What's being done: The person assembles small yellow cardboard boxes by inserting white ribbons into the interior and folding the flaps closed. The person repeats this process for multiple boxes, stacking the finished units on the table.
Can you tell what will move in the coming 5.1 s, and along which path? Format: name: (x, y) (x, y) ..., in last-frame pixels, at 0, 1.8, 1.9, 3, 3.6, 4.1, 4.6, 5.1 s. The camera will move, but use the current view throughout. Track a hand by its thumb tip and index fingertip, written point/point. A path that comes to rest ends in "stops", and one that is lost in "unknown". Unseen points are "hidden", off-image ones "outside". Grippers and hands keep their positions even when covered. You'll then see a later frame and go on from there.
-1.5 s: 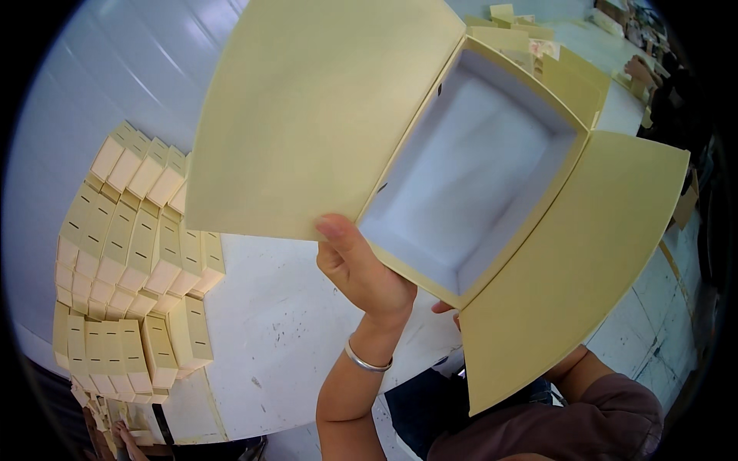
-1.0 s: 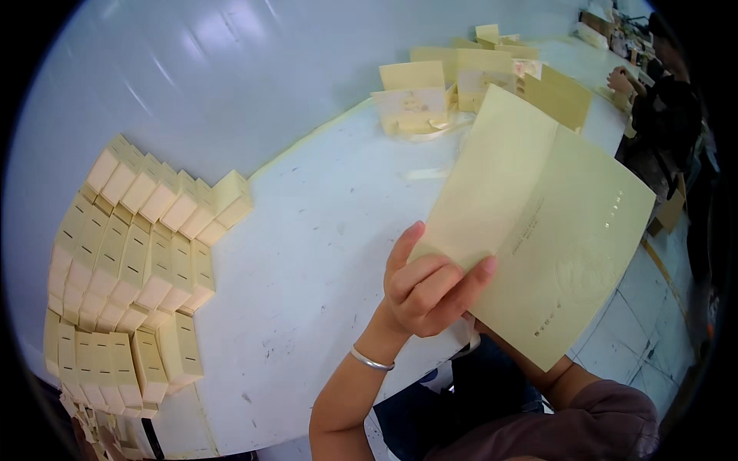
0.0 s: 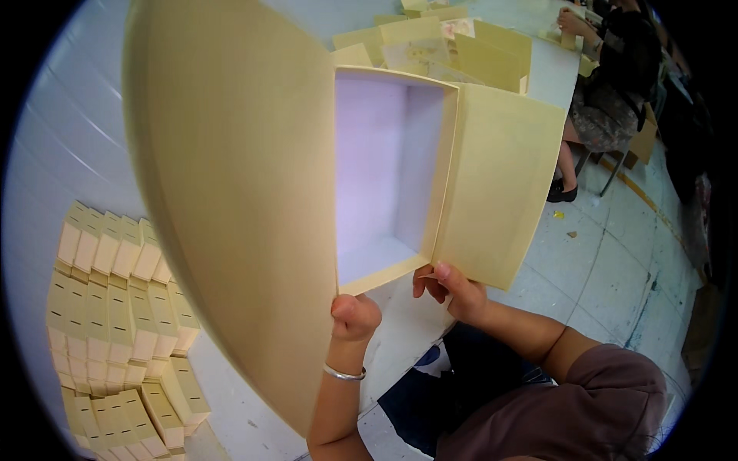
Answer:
yellow cardboard gift box: (392, 179) (427, 171) (427, 171) (408, 176) (484, 156) (492, 91) (498, 80) (457, 75)
white satin ribbon: hidden (303, 112) (320, 100) (427, 133) (491, 120) hidden hidden hidden
left hand: (330, 295)/(333, 255) outside outside (403, 243)/(405, 223) (437, 228)/(438, 208) (476, 153)/(469, 162) (489, 140)/(484, 149) (466, 165)/(443, 129)
right hand: (432, 269)/(411, 275) outside/(283, 39) outside/(273, 55) (426, 115)/(402, 101) (516, 168)/(513, 163) (513, 156)/(506, 138) (504, 164)/(494, 148) (511, 186)/(506, 163)

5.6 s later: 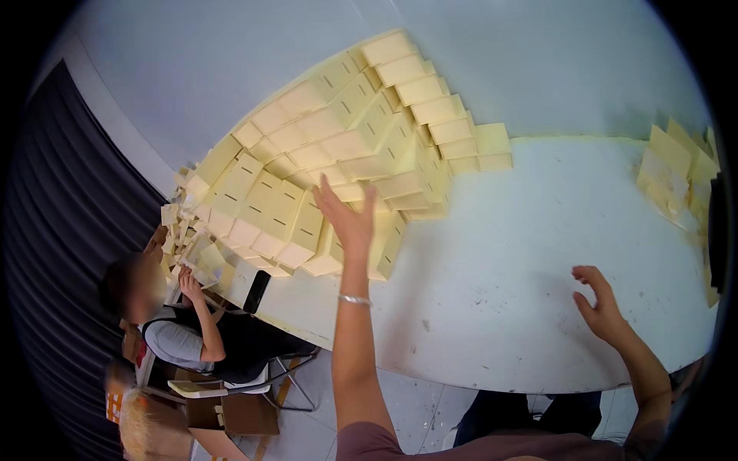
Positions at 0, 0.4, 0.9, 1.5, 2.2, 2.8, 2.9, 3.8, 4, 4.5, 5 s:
yellow cardboard gift box: (314, 90) (314, 90) (314, 90) (365, 64) (380, 69) (480, 225) (469, 224) (629, 296) (637, 293) (632, 302) (628, 311)
yellow cardboard gift box: (334, 118) (334, 118) (334, 118) (377, 100) (406, 112) (499, 251) stops
yellow cardboard gift box: (357, 138) (357, 138) (357, 138) (383, 134) (418, 148) (500, 278) stops
left hand: (373, 188)/(326, 174) (365, 143)/(331, 147) (328, 118)/(294, 119) (328, 93)/(329, 104) (361, 106)/(380, 104) (438, 264)/(454, 250) (404, 242)/(419, 227) (595, 386)/(593, 372) (608, 320)/(619, 274) (619, 301)/(623, 270) (614, 288)/(621, 272)
right hand: (579, 296)/(578, 270) (450, 205)/(460, 178) (384, 103)/(400, 91) (392, 62)/(384, 85) (427, 67)/(403, 86) (536, 265)/(533, 247) (540, 257)/(531, 242) (638, 338)/(643, 314) (644, 334)/(663, 303) (647, 305)/(661, 289) (651, 290)/(662, 297)

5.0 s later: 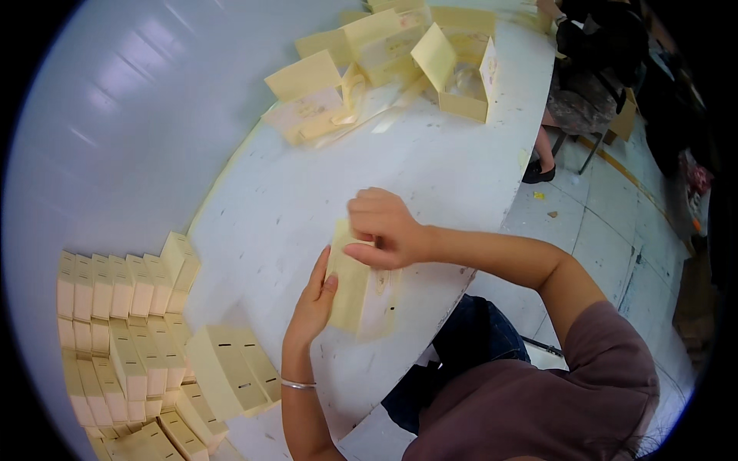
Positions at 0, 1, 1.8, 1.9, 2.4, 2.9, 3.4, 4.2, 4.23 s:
yellow cardboard gift box: (464, 83) (444, 139) (223, 165) stops
white satin ribbon: (465, 81) (451, 138) hidden hidden hidden hidden hidden hidden hidden
yellow cardboard gift box: (364, 280) (385, 322) (400, 324) (408, 326) (393, 300) (365, 314) (370, 317) (353, 332) (353, 332)
white satin ribbon: hidden hidden hidden hidden hidden (368, 310) (377, 305) (371, 153) (394, 115)
left hand: (335, 276)/(331, 249) (386, 340)/(340, 291) (395, 347)/(346, 299) (391, 331)/(347, 282) (389, 316)/(344, 274) (317, 266)/(309, 275) (306, 254)/(293, 247) (345, 219)/(350, 222) (340, 221)/(334, 216)
right hand: (353, 254)/(376, 240) (465, 181)/(463, 176) (304, 287)/(278, 277) (366, 304)/(334, 292) (423, 293)/(405, 252) (421, 306)/(406, 296) (377, 255)/(390, 238) (585, 66)/(580, 67) (592, 78)/(588, 79)

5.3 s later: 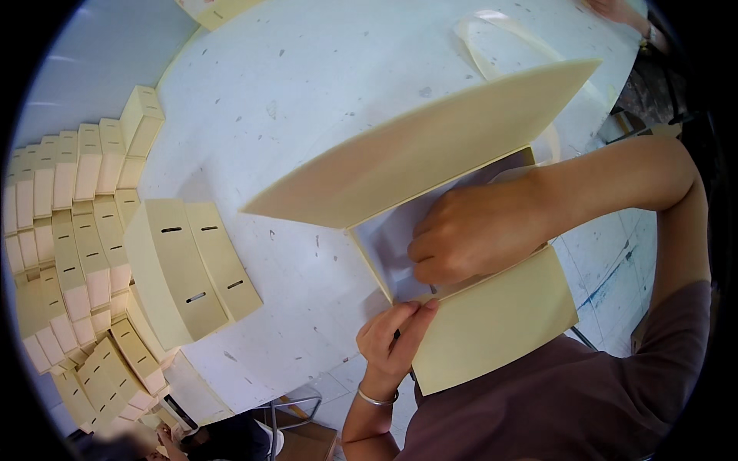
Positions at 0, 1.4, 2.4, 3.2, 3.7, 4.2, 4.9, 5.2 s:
yellow cardboard gift box: (450, 236) (454, 159) (454, 159) (418, 203) (478, 111) (462, 151) outside outside
white satin ribbon: (507, 40) (525, 160) (506, 152) (447, 112) (395, 169) (372, 295) (543, 59) (543, 59)
left hand: (427, 308)/(428, 302) (246, 379)/(240, 381) (486, 204)/(489, 197) (429, 307)/(417, 303) (374, 336)/(368, 338) (414, 297)/(372, 275) outside unknown
right hand: (457, 272)/(458, 260) (655, 95)/(609, 50) (534, 214)/(511, 191) (511, 208)/(521, 200) (527, 229)/(511, 198) (498, 220)/(489, 196) (630, 47)/(631, 20) (447, 40)/(432, 3)

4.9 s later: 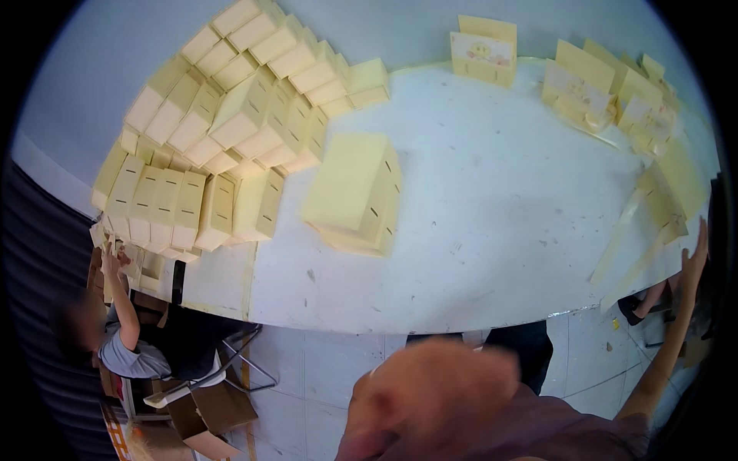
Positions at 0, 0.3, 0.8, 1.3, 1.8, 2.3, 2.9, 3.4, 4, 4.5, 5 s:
yellow cardboard gift box: (349, 184) (349, 184) (366, 187) (382, 172) (543, 215) (532, 224) (542, 247) (542, 231) (533, 248) (530, 253) (539, 260)
white satin ribbon: hidden hidden hidden hidden hidden hidden hidden (537, 229) (537, 251) (516, 252) (572, 229)
left hand: (421, 421)/(466, 416) outside outside (399, 233)/(358, 187) (511, 234)/(491, 197) (502, 256)/(479, 193) (506, 218)/(497, 213) (504, 229)/(499, 237) (481, 180)/(489, 186) (484, 217)/(486, 227) (497, 251)/(497, 250)
right hand: (700, 256)/(709, 233) (596, 193)/(600, 170) (395, 154)/(408, 143) (426, 156)/(436, 146) (578, 176)/(581, 177) (574, 246)/(554, 210) (548, 190)/(560, 197) (581, 179)/(567, 193) (570, 307)/(570, 289) (533, 285)/(528, 278) (608, 220)/(604, 208)

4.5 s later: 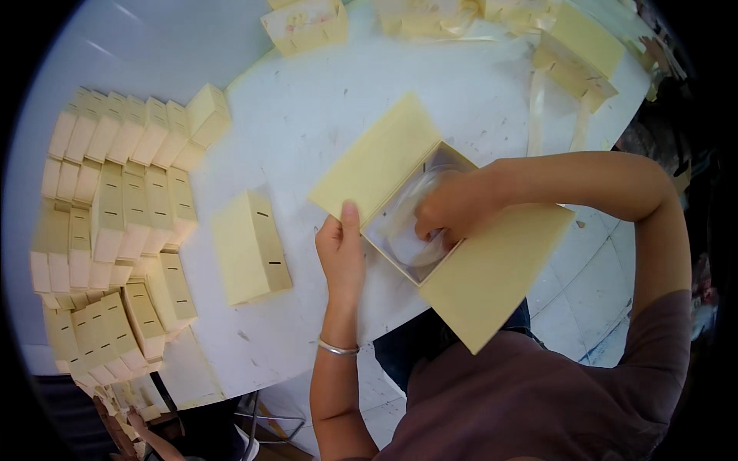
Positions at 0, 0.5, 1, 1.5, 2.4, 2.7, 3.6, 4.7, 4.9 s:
yellow cardboard gift box: (424, 213) (438, 219) (487, 219) (494, 213) (462, 239) (463, 239) (469, 230) (476, 217) (476, 217)
white satin ribbon: (409, 219) (456, 169) (460, 146) (463, 121) (453, 86) (450, 89) (445, 91) (464, 171) (477, 166)
left hand: (349, 206)/(360, 212) (381, 239)/(381, 235) (468, 305)/(431, 247) (455, 156)/(419, 85) (397, 217)/(396, 207) (400, 217)/(397, 209) (407, 217)/(403, 212) (408, 220)/(407, 209) (366, 216)/(366, 212)
right hand: (448, 244)/(440, 237) (500, 132)/(487, 120) outside (480, 106)/(476, 102) (442, 190)/(439, 190) (439, 191)/(435, 190) (433, 195)/(425, 198) (519, 149)/(525, 150) (535, 147)/(532, 138)

